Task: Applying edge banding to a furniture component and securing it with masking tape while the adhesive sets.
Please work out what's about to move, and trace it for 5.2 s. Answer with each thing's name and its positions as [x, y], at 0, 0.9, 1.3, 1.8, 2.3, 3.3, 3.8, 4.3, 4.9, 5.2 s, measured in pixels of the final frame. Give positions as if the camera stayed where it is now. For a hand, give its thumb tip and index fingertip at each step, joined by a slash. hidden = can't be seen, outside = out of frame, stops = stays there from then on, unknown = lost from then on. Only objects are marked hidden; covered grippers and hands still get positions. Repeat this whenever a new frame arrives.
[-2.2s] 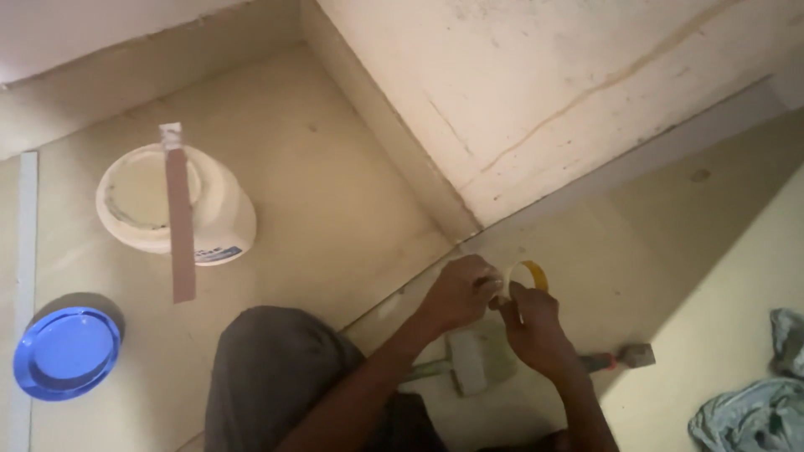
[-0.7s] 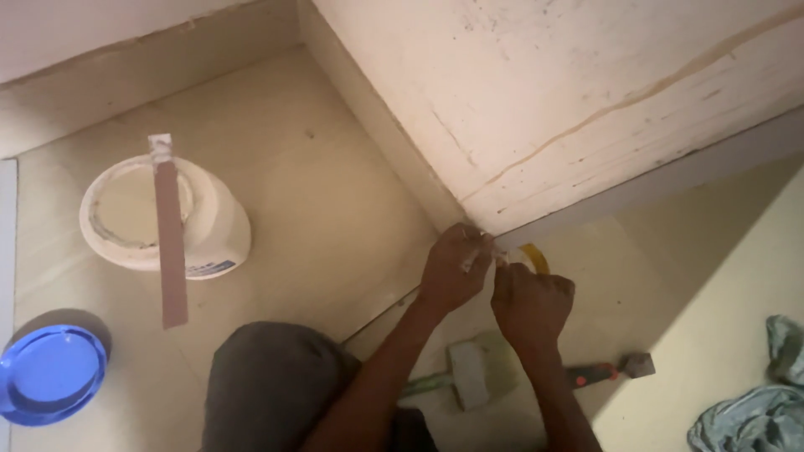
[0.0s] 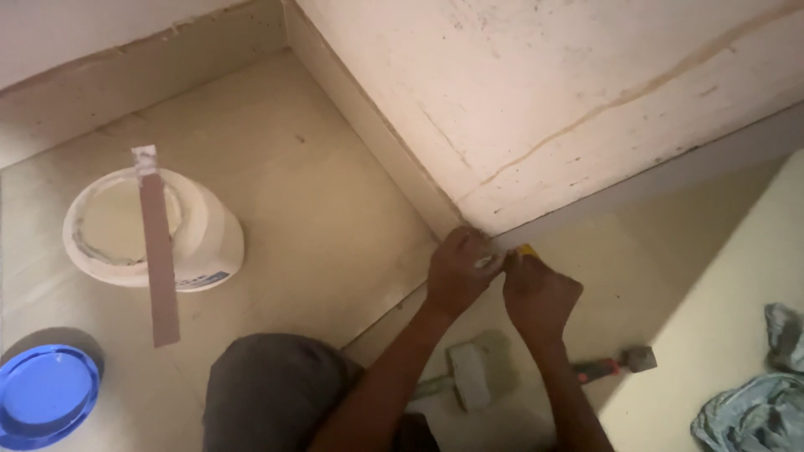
masking tape roll with yellow core: [523, 257] [553, 319] [546, 309] [540, 315] [533, 321] [521, 272] [532, 267] stops
left hand: [500, 254]/[487, 242] [495, 254]/[489, 246] [509, 256]/[483, 238] [516, 338]/[523, 309] [508, 329]/[510, 317] [479, 244]/[476, 247] [476, 228]/[476, 229] [452, 219]/[446, 220] [491, 247]/[491, 241] [488, 246]/[486, 231]
right hand: [515, 254]/[518, 272] [570, 305]/[561, 335] [541, 316]/[534, 315] [509, 343]/[521, 324] [508, 346]/[516, 324] [502, 269]/[516, 299] [501, 255]/[515, 288] [504, 253]/[516, 286] stops

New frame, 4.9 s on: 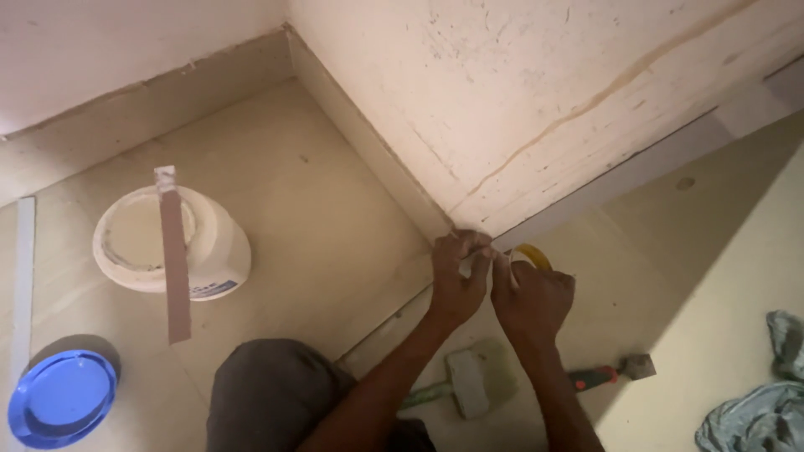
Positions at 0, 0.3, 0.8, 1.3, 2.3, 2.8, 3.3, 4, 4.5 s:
masking tape roll with yellow core: [529, 264] [525, 263] [523, 258] [530, 258] [539, 292] [537, 284] [527, 283] [523, 280] [537, 266]
left hand: [484, 250]/[484, 244] [483, 250]/[479, 236] [486, 241]/[470, 233] [500, 256]/[493, 247] [508, 251]/[493, 240] [505, 288]/[501, 264] [505, 292]/[500, 289] [502, 281]/[491, 270] [490, 233]/[464, 236]
right hand: [500, 255]/[511, 288] [499, 258]/[510, 282] [498, 259]/[510, 284] [513, 264]/[518, 280] [546, 291]/[534, 297] [514, 314]/[517, 304] [508, 312]/[514, 300] [509, 301]/[515, 289] [506, 259]/[524, 295]

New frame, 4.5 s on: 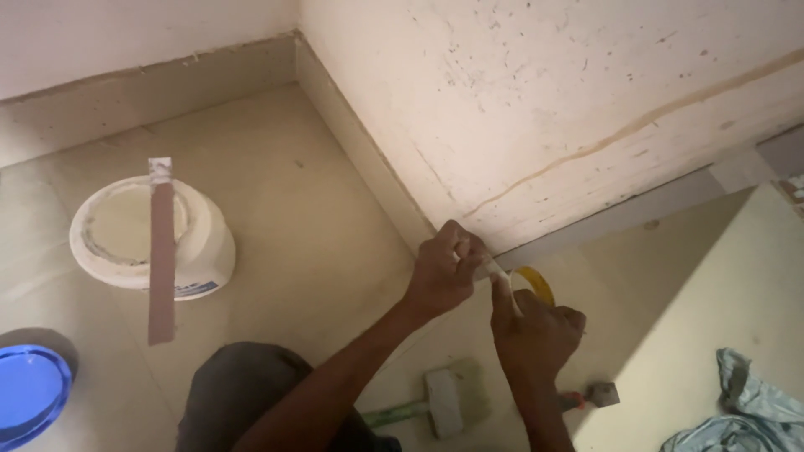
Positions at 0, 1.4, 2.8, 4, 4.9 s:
masking tape roll with yellow core: [529, 288] [533, 299] [531, 366] [566, 326] [552, 314]
left hand: [485, 252]/[460, 253] [479, 277]/[474, 268] [506, 282]/[482, 276] [557, 343]/[555, 307] [537, 320]/[529, 305]
right hand: [499, 279]/[514, 316] [502, 298]/[506, 323] [543, 353]/[534, 372] [545, 351]/[541, 340] [538, 347]/[544, 322]

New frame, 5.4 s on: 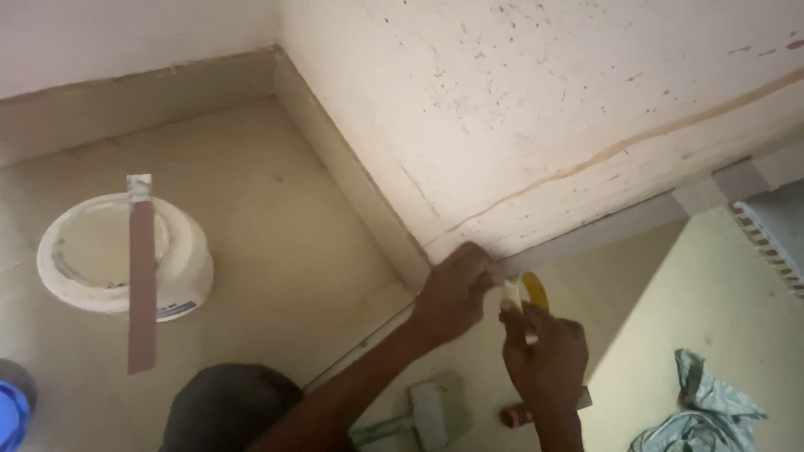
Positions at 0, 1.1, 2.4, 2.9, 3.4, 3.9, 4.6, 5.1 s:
masking tape roll with yellow core: [528, 296] [533, 281] [535, 283] [516, 319] [539, 326] [534, 316] [550, 287] [548, 282]
left hand: [492, 275]/[491, 277] [493, 254]/[489, 245] [517, 280]/[500, 255] [513, 276]/[500, 257] [512, 302]/[501, 288] [508, 307]/[510, 300] [498, 248]/[499, 244] [499, 266]/[505, 264]
right hand: [506, 307]/[516, 325] [503, 269]/[517, 309] [523, 282]/[524, 305] [536, 295]/[527, 310] [534, 346]/[528, 336] [515, 336]/[525, 326] [524, 276]/[535, 310] [523, 276]/[534, 307]

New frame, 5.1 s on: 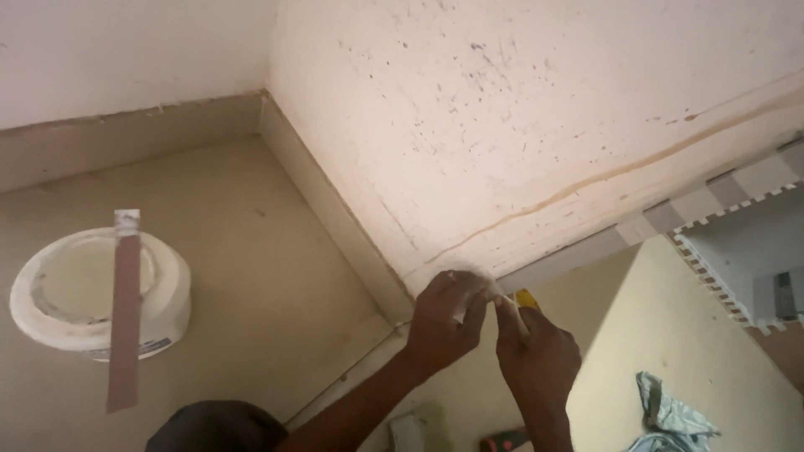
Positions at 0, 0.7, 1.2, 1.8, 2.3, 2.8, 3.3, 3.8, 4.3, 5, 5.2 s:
masking tape roll with yellow core: [524, 305] [529, 294] [529, 303] [524, 304] [500, 408] [535, 400] [509, 445] outside outside [538, 324] [538, 312]
left hand: [478, 292]/[483, 289] [494, 298]/[487, 277] [493, 299]/[492, 281] [507, 306]/[490, 292] [511, 296]/[492, 284] [507, 297]/[467, 286] outside/[499, 448] outside outside [482, 294]/[482, 291] [447, 258]/[456, 250]
right hand: [501, 301]/[513, 330] [513, 299]/[521, 309] [520, 310]/[524, 319] [518, 306]/[519, 327] [518, 395]/[504, 415] [542, 421]/[521, 409] outside outside outside [511, 318]/[528, 358] [516, 307]/[531, 341]

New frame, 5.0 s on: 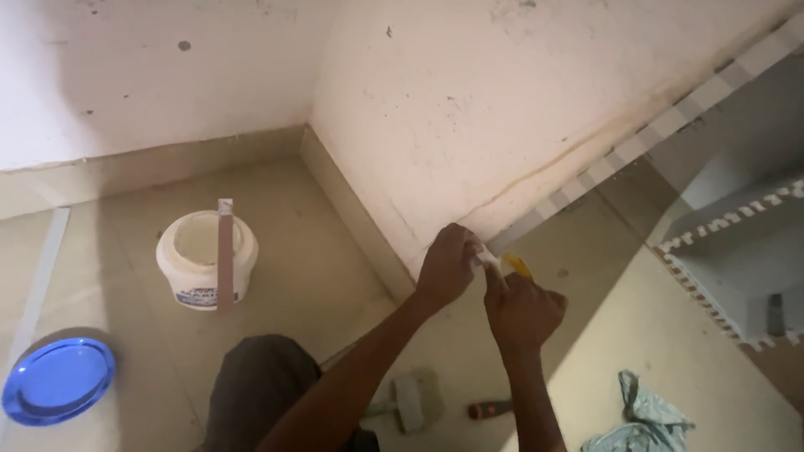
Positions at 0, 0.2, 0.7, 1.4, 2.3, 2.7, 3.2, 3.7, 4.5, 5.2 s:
masking tape roll with yellow core: [513, 270] [515, 265] [515, 284] [506, 268] [506, 269] [511, 265] [521, 263] [497, 261] [528, 347] [521, 299]
left hand: [473, 251]/[472, 249] [450, 231]/[456, 224] [481, 292]/[478, 258] [472, 247]/[473, 241] [480, 255]/[481, 247] [472, 248]/[471, 243] [487, 258]/[476, 242] [497, 246]/[482, 243] [502, 268]/[484, 264] [497, 291]/[490, 297]
right hand: [492, 265]/[507, 296] [499, 261]/[511, 287] [495, 280]/[508, 310] [490, 259]/[501, 278] [488, 263]/[500, 287] [494, 267]/[501, 280] [500, 259]/[508, 282] [492, 255]/[492, 276] [533, 365]/[520, 361] [504, 312]/[518, 311]

